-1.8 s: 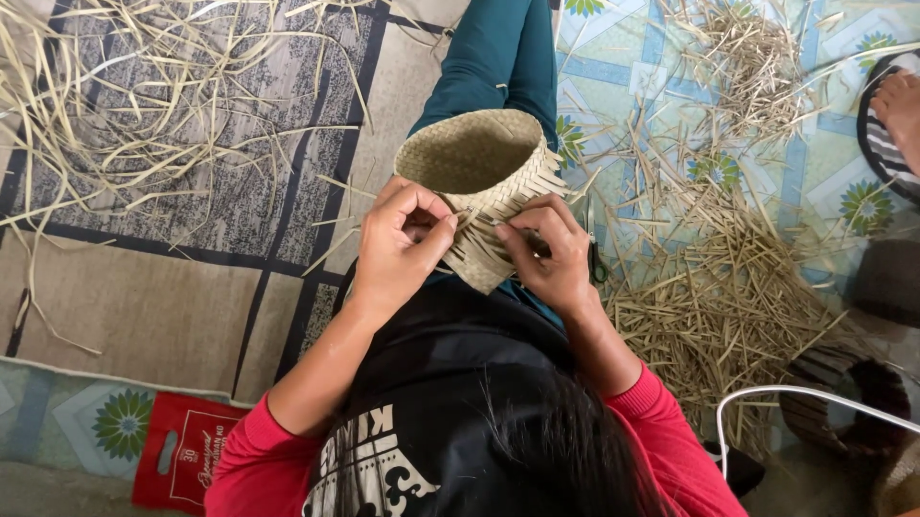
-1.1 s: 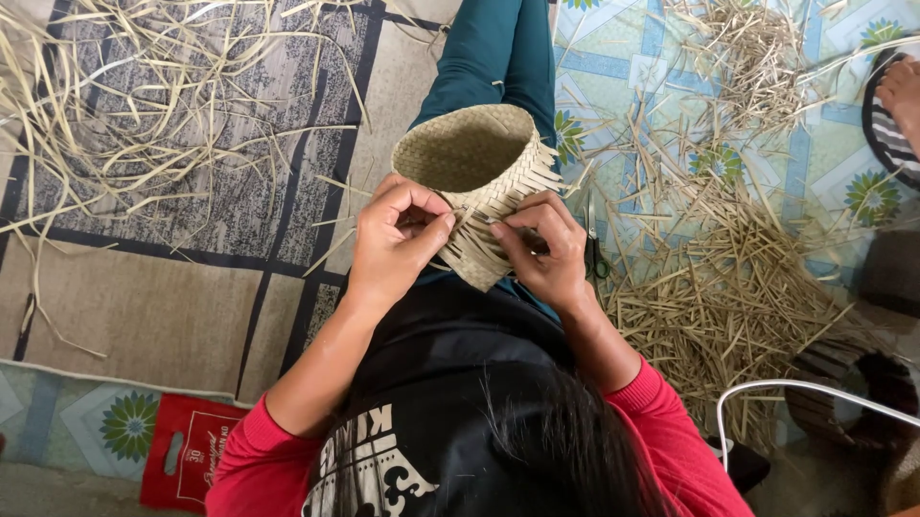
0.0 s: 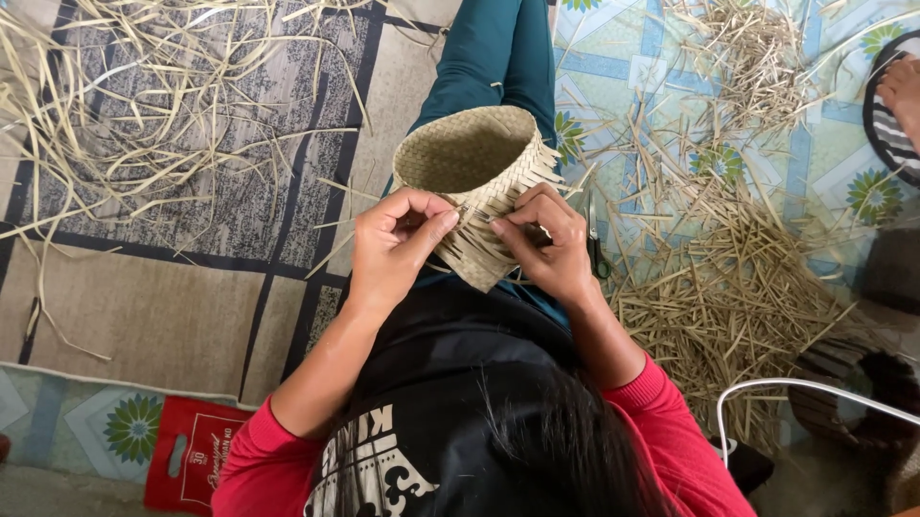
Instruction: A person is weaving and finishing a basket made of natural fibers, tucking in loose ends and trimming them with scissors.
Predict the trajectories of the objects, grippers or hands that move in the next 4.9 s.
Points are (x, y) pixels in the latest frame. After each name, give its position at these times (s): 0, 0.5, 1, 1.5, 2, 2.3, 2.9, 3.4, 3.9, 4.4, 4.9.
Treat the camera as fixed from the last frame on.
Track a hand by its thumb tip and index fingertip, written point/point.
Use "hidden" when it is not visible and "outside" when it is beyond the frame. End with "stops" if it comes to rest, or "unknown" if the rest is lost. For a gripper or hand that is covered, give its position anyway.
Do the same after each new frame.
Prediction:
small white-handled metal tool: hidden (496, 218) (493, 219) (495, 216) (493, 214) (494, 215) (494, 215) hidden hidden hidden (516, 232)
left hand: (458, 216)/(452, 215) (450, 215)/(448, 215) (450, 213)/(449, 217) (456, 215)/(453, 220) (450, 212)/(449, 219) (459, 210)/(456, 215) (455, 213)/(453, 210) (459, 217)/(460, 211) (475, 226)/(456, 205) (484, 230)/(478, 228) (468, 217)/(470, 229)
right hand: (493, 221)/(509, 226) (490, 221)/(506, 223) (488, 220)/(506, 220) (490, 217)/(509, 222) (488, 218)/(507, 223) (491, 217)/(507, 222) (491, 219)/(507, 221) (494, 218)/(507, 217) (485, 211)/(479, 202) (487, 218)/(490, 221) (507, 232)/(518, 229)

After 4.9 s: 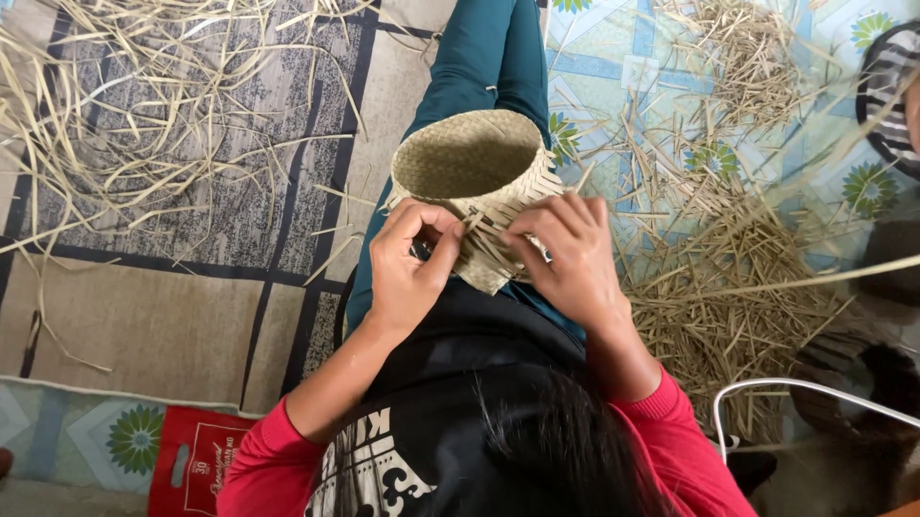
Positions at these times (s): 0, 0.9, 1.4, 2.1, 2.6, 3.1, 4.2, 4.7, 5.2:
woven straw basket: (471, 187) (472, 187) (422, 176) (409, 182) (409, 179) (409, 180) (410, 177) (412, 177) (418, 178)
small white-handled metal tool: (506, 233) (513, 235) (465, 213) (444, 223) (441, 219) (440, 217) (443, 213) (443, 213) hidden
left hand: (458, 219)/(460, 231) (461, 223)/(457, 231) (405, 206)/(403, 215) (394, 225)/(390, 233) (394, 218)/(390, 220) (398, 211)/(394, 210) (400, 205)/(397, 201) (413, 210)/(398, 200) (416, 211)/(407, 201)
right hand: (498, 233)/(508, 229) (525, 250)/(524, 225) (478, 220)/(461, 202) (451, 227)/(435, 211) (453, 225)/(436, 211) (454, 224)/(438, 210) (458, 221)/(436, 207) (462, 222)/(441, 209) (474, 217)/(451, 201)

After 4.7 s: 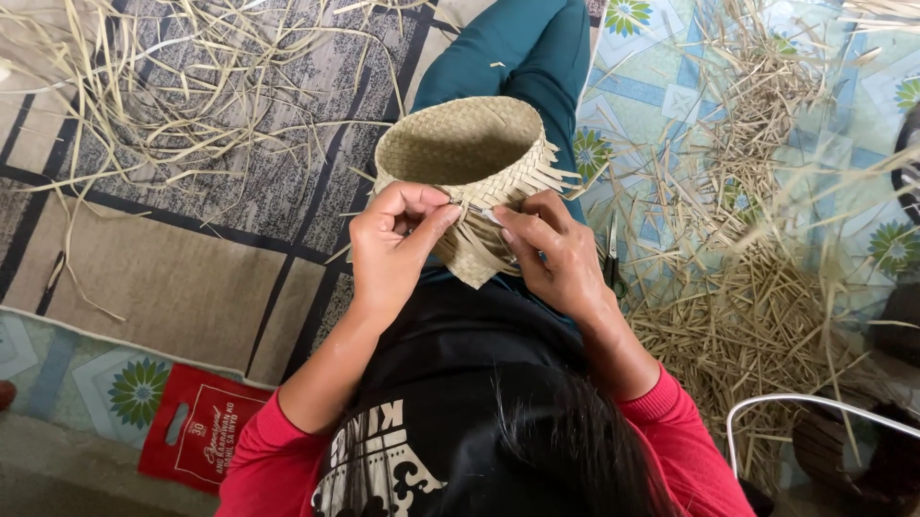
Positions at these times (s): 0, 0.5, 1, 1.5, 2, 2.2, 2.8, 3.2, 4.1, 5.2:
woven straw basket: (466, 178) (471, 180) (480, 182) (478, 180) (475, 179) (478, 178) (438, 154) (432, 155) stops
small white-handled metal tool: (492, 215) hidden hidden hidden (585, 235) (594, 251) (517, 183) (504, 191) (487, 188) (485, 182)
left hand: (461, 210)/(448, 198) (466, 211)/(459, 200) (476, 196)/(479, 213) (488, 227)/(469, 201) (467, 206)/(459, 205) (461, 199)/(465, 215) (444, 186)/(443, 179) (453, 188)/(434, 182) (440, 183)/(431, 186) (424, 177)/(429, 179)
right hand: (508, 227)/(490, 212) (517, 224)/(499, 206) (531, 234)/(500, 210) (543, 239)/(499, 215) (550, 245)/(566, 219) (545, 225)/(564, 225) (475, 187)/(484, 184) (478, 185)/(483, 191) (462, 184)/(473, 190) (463, 179)/(471, 181)

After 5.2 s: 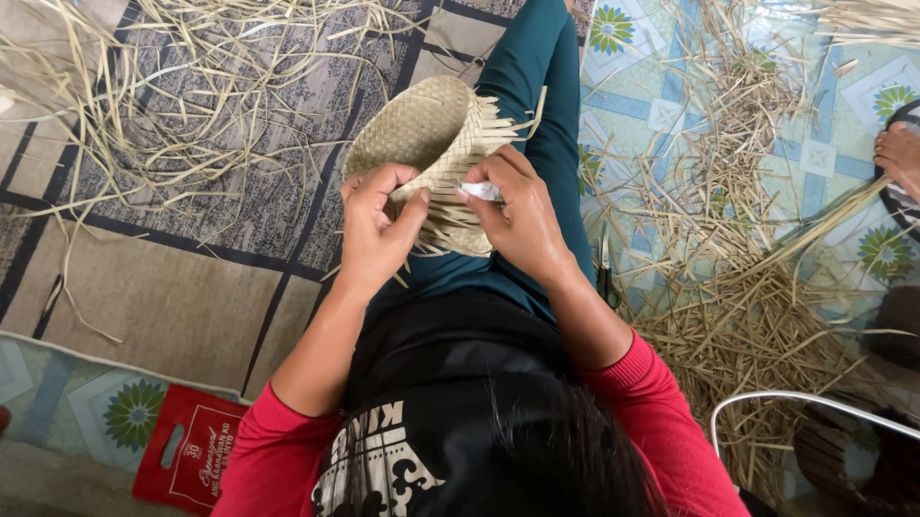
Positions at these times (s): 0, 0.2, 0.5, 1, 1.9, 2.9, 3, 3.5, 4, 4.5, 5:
woven straw basket: (428, 162) (428, 162) (428, 164) (434, 165) (434, 163) (442, 161) (443, 162) (439, 164) (443, 167) (481, 177) (543, 183)
small white-handled metal tool: (480, 191) (475, 192) (473, 200) (517, 191) (496, 200) (501, 212) (501, 212) (500, 212) (505, 216) (594, 208) (699, 266)
left hand: (423, 186)/(427, 188) (419, 185)/(424, 187) (425, 185)/(428, 193) (450, 187)/(444, 189) (452, 189)/(432, 202) (438, 199)/(446, 191) (439, 194)/(444, 180) (433, 194)/(437, 177) (449, 201)/(443, 179) (451, 222)/(457, 200) (525, 220)/(527, 201)
right hand: (459, 189)/(467, 190) (457, 190)/(468, 188) (452, 194)/(462, 195) (493, 190)/(494, 186) (477, 191)/(484, 198) (475, 198)/(479, 203) (473, 199)/(478, 203) (473, 201)/(478, 203) (478, 205)/(484, 205) (553, 203)/(555, 203) (685, 257)/(704, 225)

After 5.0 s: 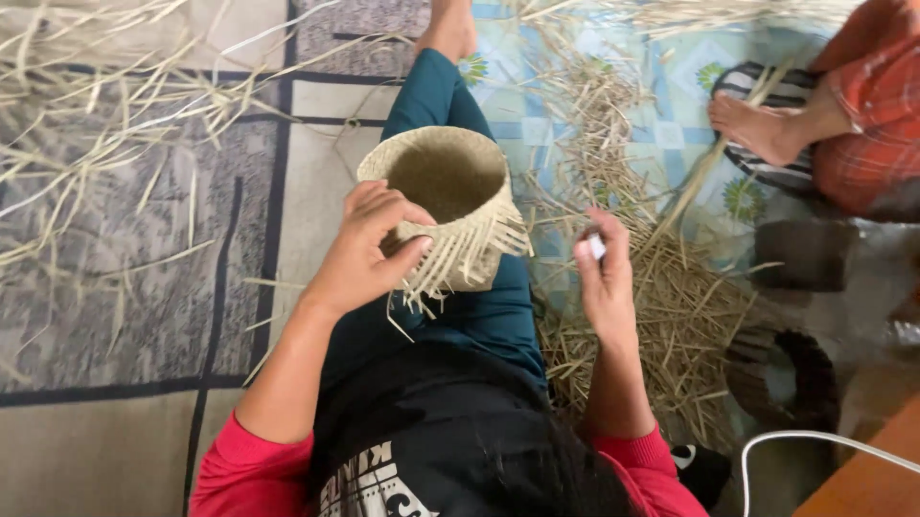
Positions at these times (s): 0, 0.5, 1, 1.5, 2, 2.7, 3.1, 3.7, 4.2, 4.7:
woven straw basket: (441, 205) (479, 230) (473, 218) (477, 234) (479, 220) (472, 218) (469, 229) (468, 228) (467, 230) (475, 222)
small white-handled metal tool: (595, 246) (569, 257) (546, 266) (558, 271) hidden hidden hidden (504, 243) (498, 244) hidden
left hand: (434, 242)/(431, 225) (474, 222)/(471, 194) (425, 157)/(447, 147) (514, 204)/(523, 198) (484, 214)/(491, 221) (474, 224)/(478, 229) (463, 221)/(463, 236) (462, 256)/(477, 255) (450, 241)/(444, 233) (460, 233)/(466, 229)
right hand: (582, 241)/(590, 210) (529, 255)/(514, 216) (525, 264)/(536, 231) (537, 294)/(540, 238) (537, 251)/(517, 226) (530, 249)/(494, 223) (508, 249)/(481, 226) (503, 251)/(497, 225) (501, 248)/(494, 229) (496, 250)/(493, 227)

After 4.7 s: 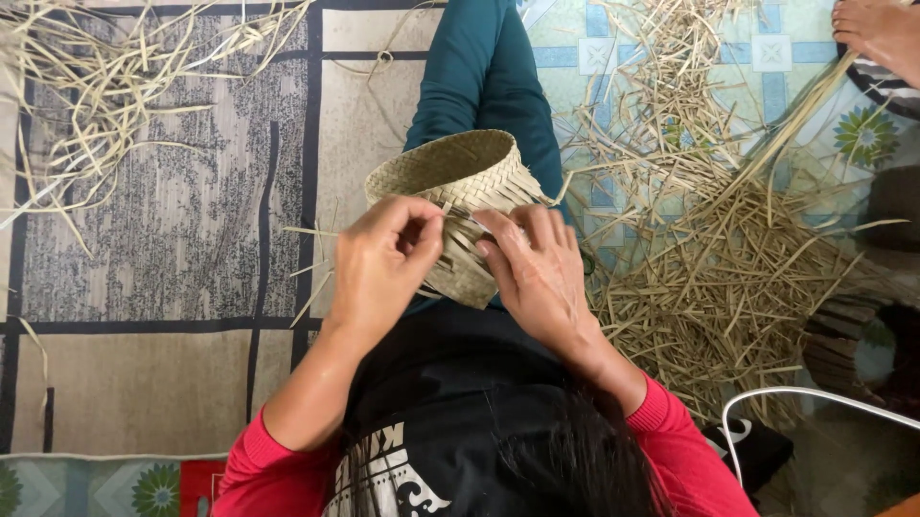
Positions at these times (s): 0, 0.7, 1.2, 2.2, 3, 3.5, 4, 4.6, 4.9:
woven straw basket: (451, 205) (463, 210) (463, 213) (468, 207) (461, 208) (463, 213) (466, 218) (474, 218) (481, 229)
small white-handled metal tool: hidden hidden hidden (506, 247) (500, 249) (507, 255) (513, 264) (519, 265) (593, 273)
left hand: (434, 219)/(440, 214) (451, 230)/(477, 226) (453, 218)/(452, 218) (453, 234)/(452, 236) (449, 236)/(446, 236) (459, 241)/(456, 246) (471, 256)/(465, 253) (473, 253)/(475, 250) (475, 255)/(480, 251)
right hand: (476, 238)/(475, 210) (484, 218)/(481, 227) (498, 228)/(507, 221) (489, 248)/(509, 243) (483, 252)/(506, 247) (501, 264)/(514, 252) (511, 270)/(522, 259) (526, 276)/(537, 265) (560, 277)/(561, 270)

